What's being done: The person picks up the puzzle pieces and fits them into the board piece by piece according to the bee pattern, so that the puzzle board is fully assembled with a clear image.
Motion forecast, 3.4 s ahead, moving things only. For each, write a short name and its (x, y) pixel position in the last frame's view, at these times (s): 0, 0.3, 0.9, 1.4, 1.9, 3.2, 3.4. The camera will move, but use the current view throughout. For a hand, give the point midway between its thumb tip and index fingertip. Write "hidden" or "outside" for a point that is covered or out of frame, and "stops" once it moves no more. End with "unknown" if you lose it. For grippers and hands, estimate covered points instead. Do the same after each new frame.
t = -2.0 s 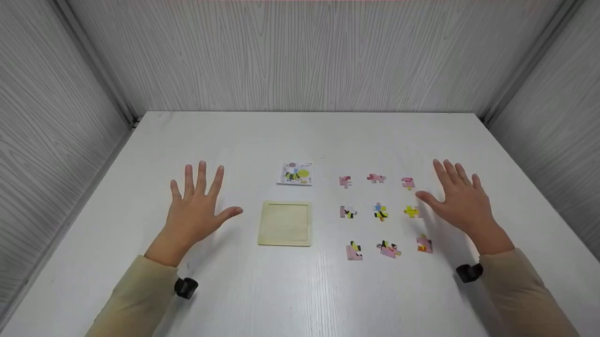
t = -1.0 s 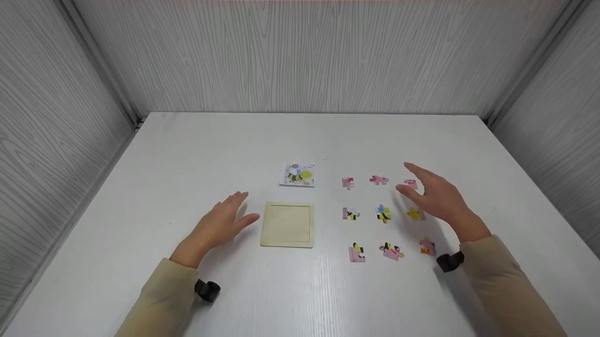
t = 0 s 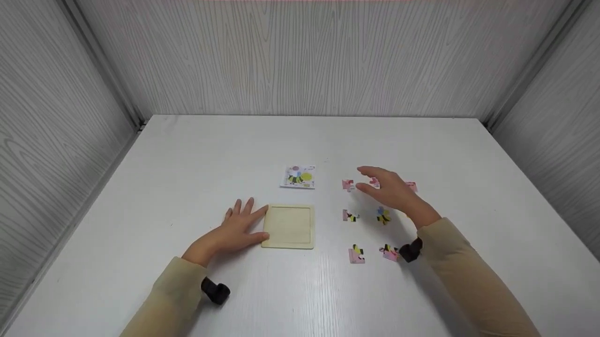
pink corner puzzle piece with red patch: (348, 184) (348, 184) (348, 184) (347, 186) (344, 182) (314, 188) (307, 191)
right hand: (353, 173) (349, 171) (348, 176) (347, 182) (343, 176) (314, 184) (307, 189)

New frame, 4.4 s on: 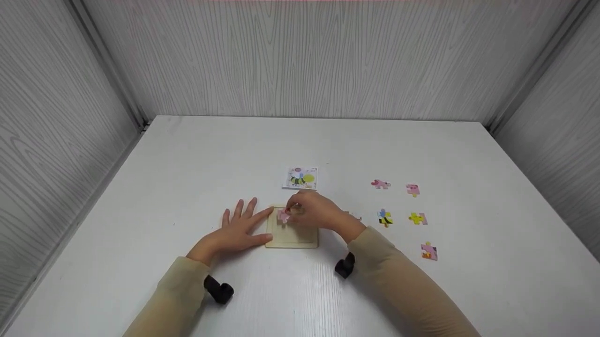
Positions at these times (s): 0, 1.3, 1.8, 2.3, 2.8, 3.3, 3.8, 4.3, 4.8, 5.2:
right hand: (284, 211) (278, 210) (285, 205) (303, 196) (327, 193) (352, 188) (376, 181) stops

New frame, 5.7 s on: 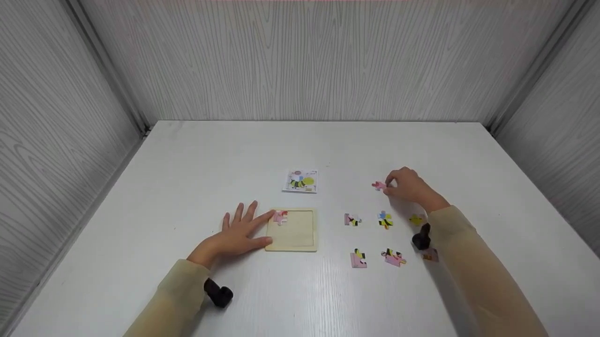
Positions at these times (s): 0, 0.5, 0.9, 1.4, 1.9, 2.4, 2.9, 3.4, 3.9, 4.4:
pink edge puzzle piece with two tabs: (380, 186) (378, 185) (371, 185) (355, 187) (338, 193) (320, 199) (307, 209) (297, 214) (292, 217) (292, 217)
right hand: (380, 183) (379, 181) (373, 181) (357, 185) (340, 191) (322, 197) (310, 207) (300, 211) (294, 214) (293, 214)

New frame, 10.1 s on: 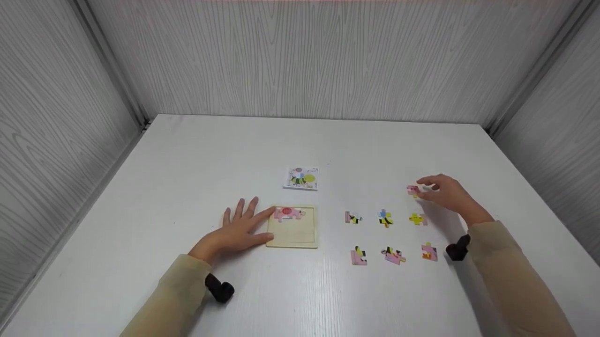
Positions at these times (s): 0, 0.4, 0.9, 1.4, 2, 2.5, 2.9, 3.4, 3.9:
pink corner puzzle piece with yellow tab: (413, 190) (413, 190) (413, 191) (413, 191) (396, 191) (371, 192) (353, 198) (328, 208) (312, 212)
right hand: (413, 184) (413, 186) (411, 187) (412, 187) (396, 187) (371, 190) (352, 196) (327, 207) (311, 208)

